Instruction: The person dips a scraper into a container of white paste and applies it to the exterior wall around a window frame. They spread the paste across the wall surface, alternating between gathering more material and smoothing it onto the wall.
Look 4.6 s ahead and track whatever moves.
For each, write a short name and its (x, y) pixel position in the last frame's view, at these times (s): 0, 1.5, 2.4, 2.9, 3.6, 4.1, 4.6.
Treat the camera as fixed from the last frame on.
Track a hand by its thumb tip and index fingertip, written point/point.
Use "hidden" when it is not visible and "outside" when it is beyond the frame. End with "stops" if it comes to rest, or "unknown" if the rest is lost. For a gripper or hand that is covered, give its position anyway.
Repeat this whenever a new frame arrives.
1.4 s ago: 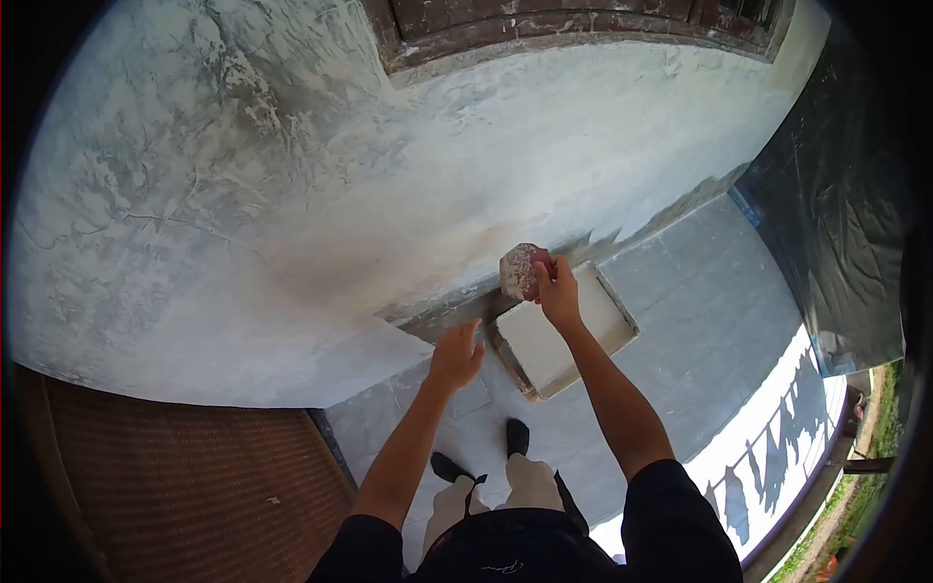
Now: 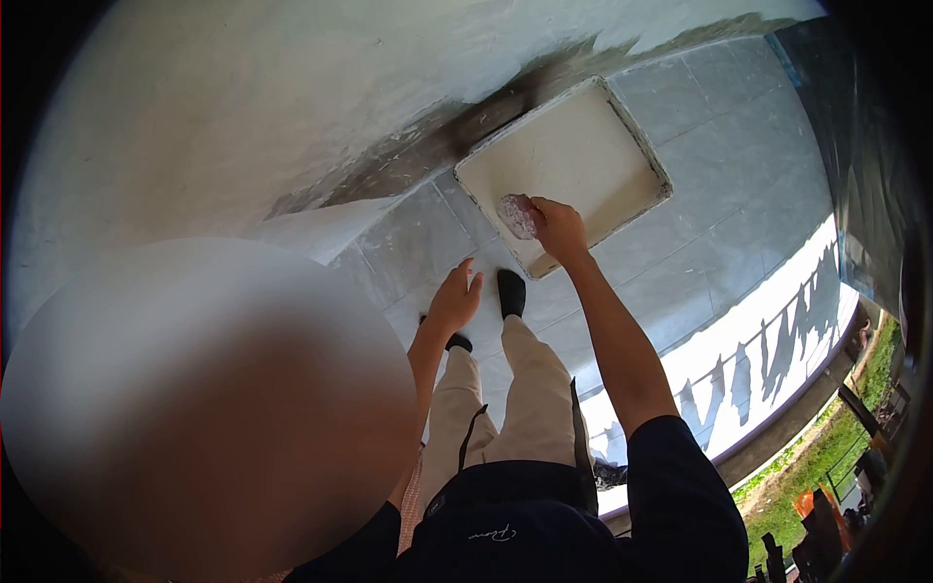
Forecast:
red plastic paste scraper: (519, 216) (530, 233) (532, 200) (465, 120) hidden hidden hidden
left hand: (478, 274)/(469, 260) (502, 258)/(500, 241) (473, 231)/(473, 225) (361, 211)/(379, 182) unknown
right hand: (532, 210)/(530, 206) (544, 222)/(545, 212) (548, 201)/(547, 201) (481, 140)/(491, 121) unknown

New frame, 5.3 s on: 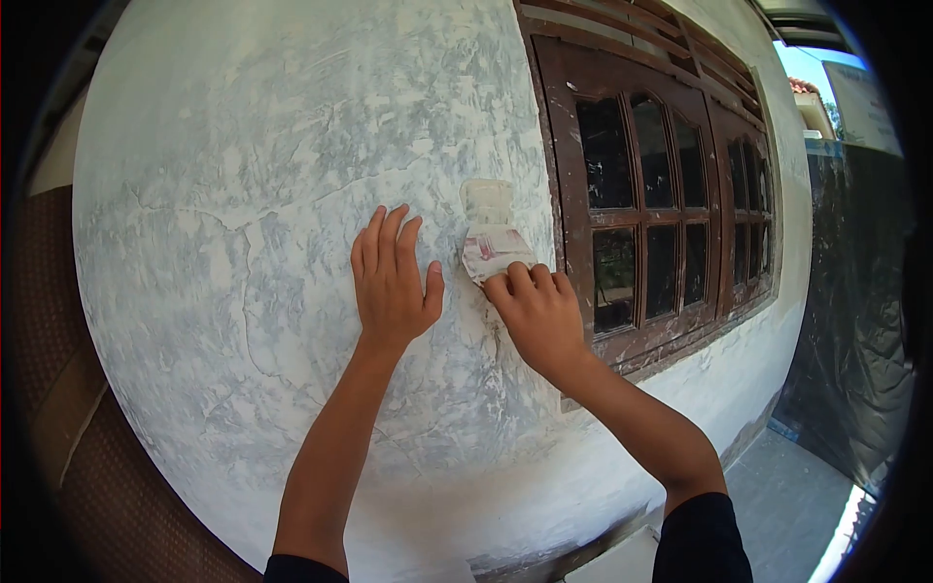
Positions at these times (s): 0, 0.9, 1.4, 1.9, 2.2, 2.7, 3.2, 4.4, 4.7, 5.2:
red plastic paste scraper: (497, 258) (500, 161) (523, 145) (518, 162) (532, 146) (503, 186) (527, 164) (532, 173) (569, 164) (508, 250)
left hand: (430, 259)/(416, 216) (424, 202)/(406, 159) stops
right hand: (510, 292)/(507, 283) (524, 148)/(515, 128) (550, 132)/(552, 115) (551, 153)/(551, 135) (558, 139)/(560, 124) (534, 173)/(532, 155) (548, 161)/(549, 143) (567, 164)/(566, 148) (590, 186)/(599, 173) (516, 289)/(524, 289)

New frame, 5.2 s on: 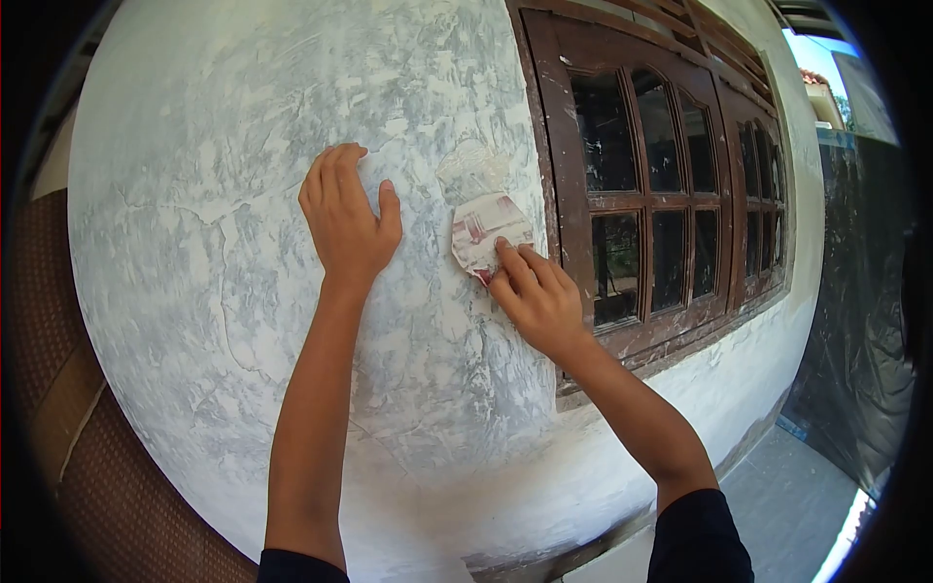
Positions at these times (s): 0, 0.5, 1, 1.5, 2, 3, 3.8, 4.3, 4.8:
red plastic paste scraper: (491, 236) (490, 240) (515, 271) (548, 243) (561, 350) (609, 558) outside stops
left hand: (383, 186)/(364, 149) (382, 185)/(368, 147) (381, 190)/(368, 149) (390, 205)/(378, 164) (450, 396)/(458, 369) (540, 579)/(549, 566) outside outside outside
right hand: (501, 279)/(510, 279) (497, 282)/(510, 284) (536, 299)/(541, 296) (576, 250)/(579, 224) (582, 360)/(590, 336) (619, 555)/(623, 549) outside stops

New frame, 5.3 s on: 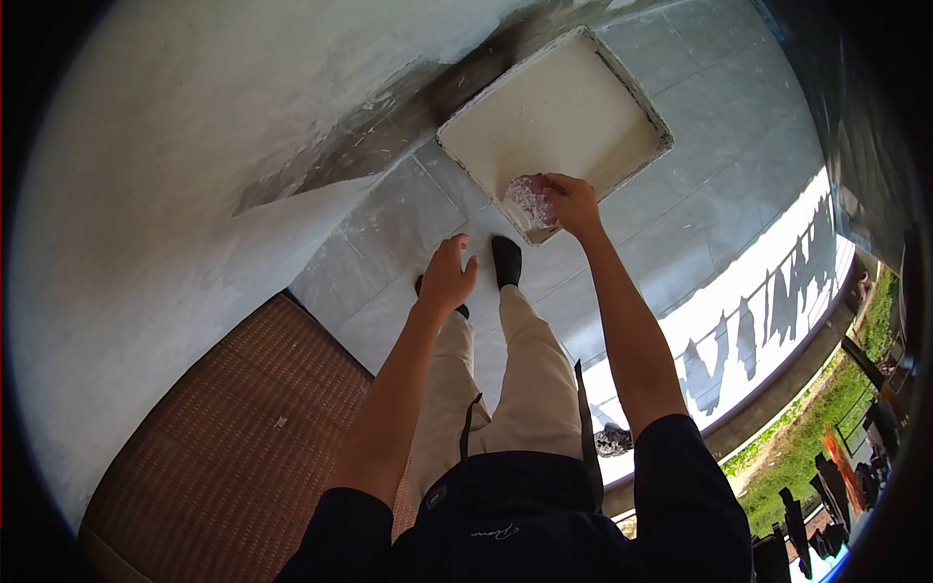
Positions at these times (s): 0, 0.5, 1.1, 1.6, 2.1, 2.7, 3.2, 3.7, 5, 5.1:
red plastic paste scraper: (531, 203) (542, 205) (518, 116) hidden hidden hidden hidden hidden hidden hidden
left hand: (474, 260)/(465, 238) (501, 247)/(494, 210) (463, 212)/(435, 174) unknown
right hand: (546, 191)/(544, 176) (558, 195)/(558, 182) (553, 116)/(547, 95) unknown

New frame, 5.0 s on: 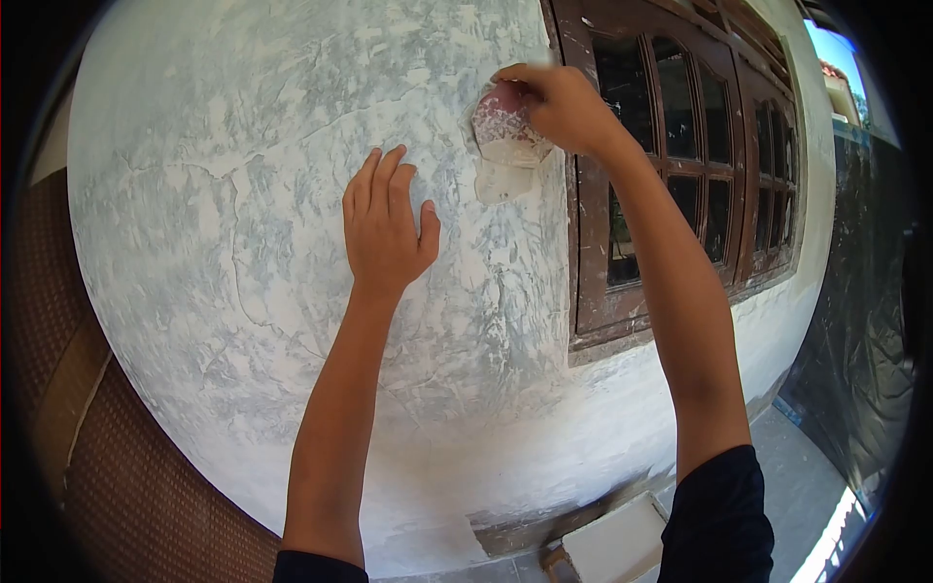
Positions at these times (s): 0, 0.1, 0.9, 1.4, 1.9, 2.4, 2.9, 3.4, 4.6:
red plastic paste scraper: (510, 124) (530, 87) (515, 99) (515, 138) (563, 106) (537, 147) (535, 128) (574, 108) (588, 189)
right hand: (531, 92)/(503, 72) (550, 75)/(529, 50) (546, 79)/(524, 50) (553, 105)/(532, 79) (588, 97)/(581, 72) (578, 128)/(568, 102) (573, 110)/(567, 90) (598, 106)/(596, 81) (613, 174)/(609, 159)

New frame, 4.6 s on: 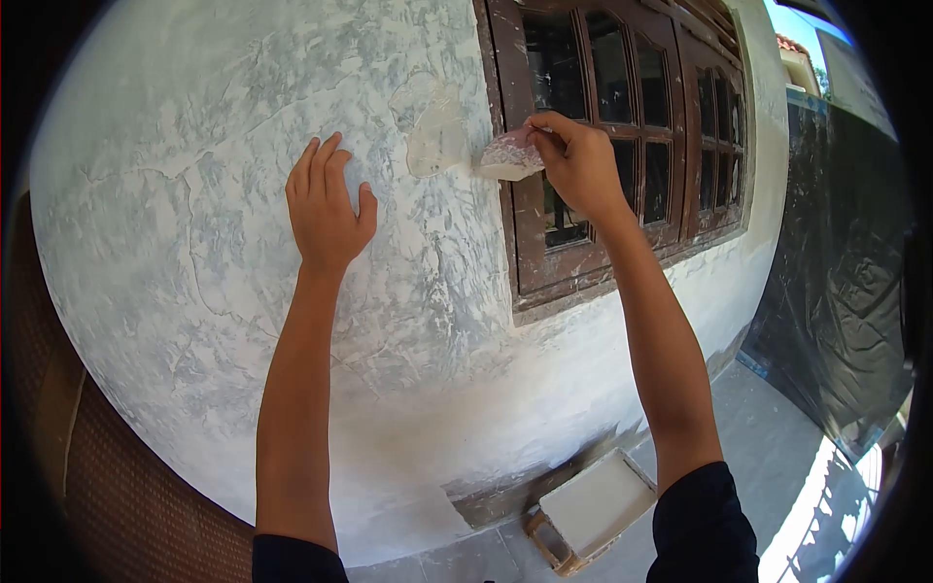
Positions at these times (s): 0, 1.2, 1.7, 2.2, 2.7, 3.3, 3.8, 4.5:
red plastic paste scraper: (513, 154) (596, 465) (590, 510) (587, 526) (581, 530) (573, 526) (577, 532) (580, 533)
left hand: (357, 186)/(348, 154) (552, 490)/(555, 476) (558, 533)/(555, 521) (549, 545)/(544, 538) (561, 556)/(555, 543) (560, 537)/(554, 536) (549, 529)/(557, 536) (549, 529)/(557, 537)
right hand: (537, 139)/(532, 126) (610, 460)/(610, 454) (601, 510)/(598, 506) (598, 523)/(597, 519) (592, 526)/(590, 522) (585, 522)/(583, 517) (589, 526)/(587, 520) (593, 529)/(592, 524)

